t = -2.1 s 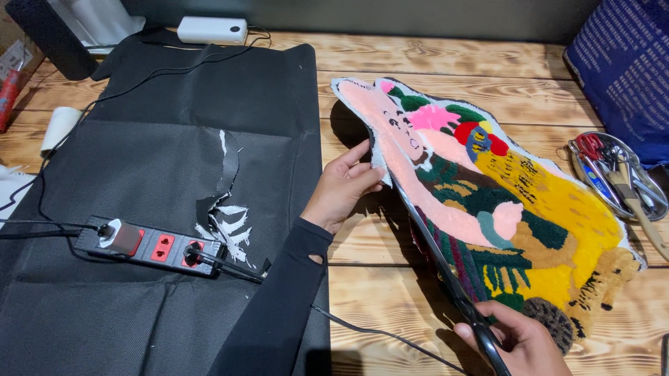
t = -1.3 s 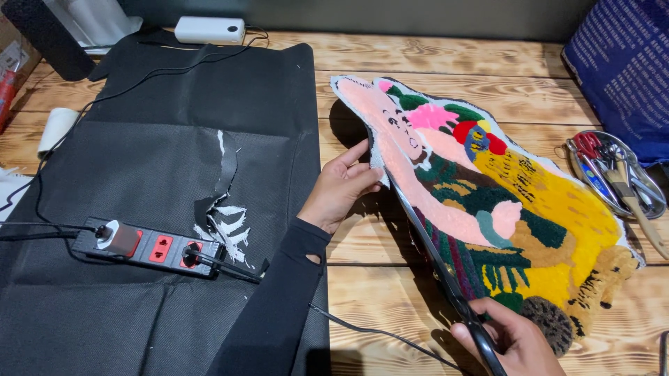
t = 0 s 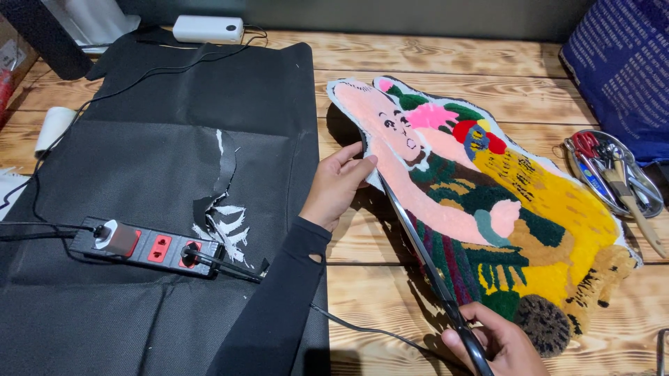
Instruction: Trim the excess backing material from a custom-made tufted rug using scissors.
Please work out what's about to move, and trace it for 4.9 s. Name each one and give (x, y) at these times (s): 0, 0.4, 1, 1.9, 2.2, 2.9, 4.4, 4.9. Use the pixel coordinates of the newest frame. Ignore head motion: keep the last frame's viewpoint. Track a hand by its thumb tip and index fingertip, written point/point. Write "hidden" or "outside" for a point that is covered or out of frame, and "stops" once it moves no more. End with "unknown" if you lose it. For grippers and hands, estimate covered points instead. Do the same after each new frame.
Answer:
large black-handled scissors: (443, 292) (448, 296) (464, 298) (456, 296) (454, 295) (453, 296) (455, 291) (462, 287)
left hand: (373, 159)/(367, 144) (372, 161)/(374, 160) (384, 172)/(382, 168) stops
right hand: (444, 332)/(454, 327) (447, 336)/(453, 332) (472, 349)/(478, 343) (460, 346)/(466, 344) (457, 344)/(464, 343) (454, 346)/(461, 338) (461, 347)/(463, 341) (467, 337)/(471, 337)

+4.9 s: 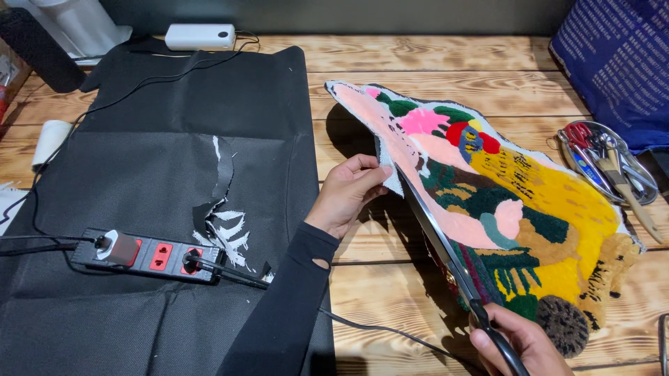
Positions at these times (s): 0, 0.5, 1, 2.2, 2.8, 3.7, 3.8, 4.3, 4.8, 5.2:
large black-handled scissors: (464, 281) (473, 278) (476, 274) (467, 274) stops
right hand: (471, 331)/(475, 331) (484, 327)/(491, 323) (487, 321)/(494, 321) (477, 325)/(482, 325) (480, 322)/(485, 322) (482, 325)/(490, 319) (482, 323)/(488, 320) (475, 326)/(477, 328) stops

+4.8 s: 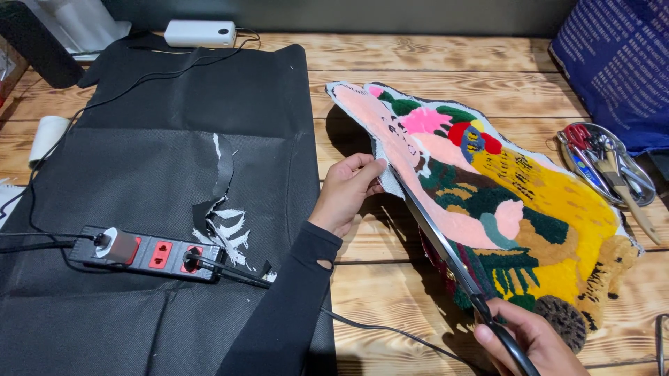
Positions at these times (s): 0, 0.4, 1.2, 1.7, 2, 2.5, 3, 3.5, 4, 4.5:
large black-handled scissors: (465, 277) (467, 275) (474, 273) (475, 275) (472, 279) (458, 283) (452, 283) (460, 279) (454, 286) (464, 279)
right hand: (476, 327)/(481, 329) (474, 324)/(477, 326) (487, 336)/(482, 331) (494, 339)/(484, 331) (492, 340)/(482, 332) (469, 343)/(467, 337) (458, 333)/(462, 332) (468, 333)/(468, 330) (458, 336)/(470, 326) (472, 331)/(477, 333)

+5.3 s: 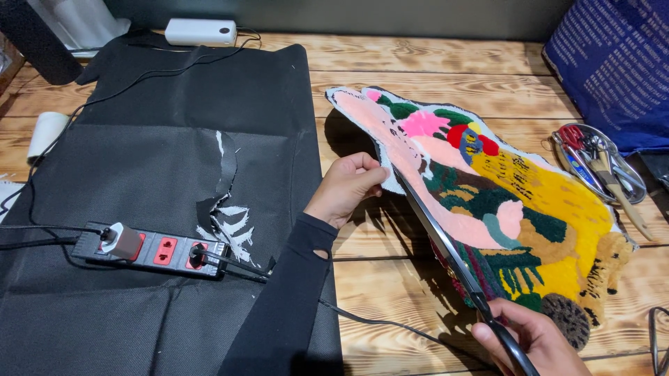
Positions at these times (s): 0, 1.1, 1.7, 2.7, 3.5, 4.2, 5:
colorful tufted rug: (490, 204) (491, 203) (490, 205) (427, 175) (420, 174) stops
large black-handled scissors: (468, 279) (519, 280) (554, 216) (486, 148) (446, 279) (431, 294) (427, 287)
left hand: (388, 170)/(381, 174) (384, 170)/(380, 166) (374, 161)/(371, 172) (326, 192)/(318, 195) (334, 205)/(324, 180) (337, 200)/(329, 176) (339, 198)/(332, 174)
right hand: (476, 325)/(480, 326) (549, 352)/(527, 336) (549, 264)/(591, 262) (487, 182)/(517, 173) (479, 340)/(479, 326) (449, 349)/(459, 328) (447, 341)/(459, 322)

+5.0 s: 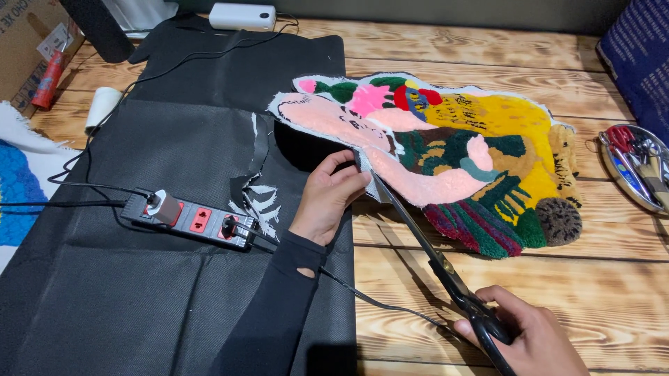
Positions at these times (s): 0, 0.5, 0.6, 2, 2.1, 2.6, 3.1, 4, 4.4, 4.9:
left hand: (365, 176)/(360, 154) (367, 175)/(360, 152) (367, 175)/(361, 152) (370, 176)/(364, 154) (370, 177)/(365, 155) (372, 176)/(367, 156) (367, 165)/(369, 163) stops
right hand: (459, 323)/(473, 307) (465, 324)/(478, 308) (462, 321)/(476, 308) (456, 319)/(471, 306) (456, 319)/(472, 310) (455, 323)/(466, 312) (452, 321)/(470, 307) (462, 321)/(473, 317) (467, 328)/(481, 313) (469, 329)/(485, 316)

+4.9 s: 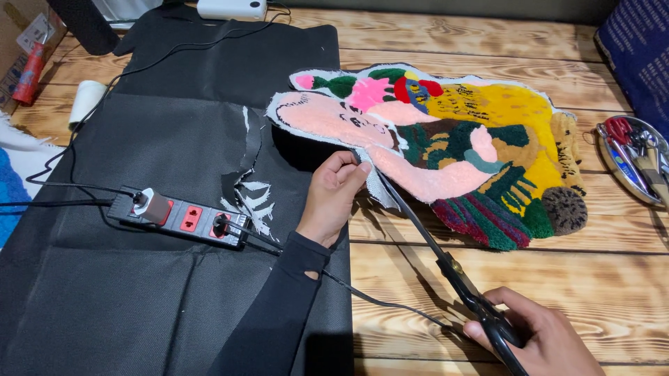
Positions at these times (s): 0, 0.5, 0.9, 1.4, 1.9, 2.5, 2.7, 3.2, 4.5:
left hand: (366, 166)/(366, 164) (368, 166)/(368, 164) (368, 167)/(368, 164) (369, 168)/(369, 167) (369, 168)/(366, 161) (370, 170)/(368, 158) (372, 170)/(369, 159) (375, 174)/(373, 159) (385, 178)/(383, 162)

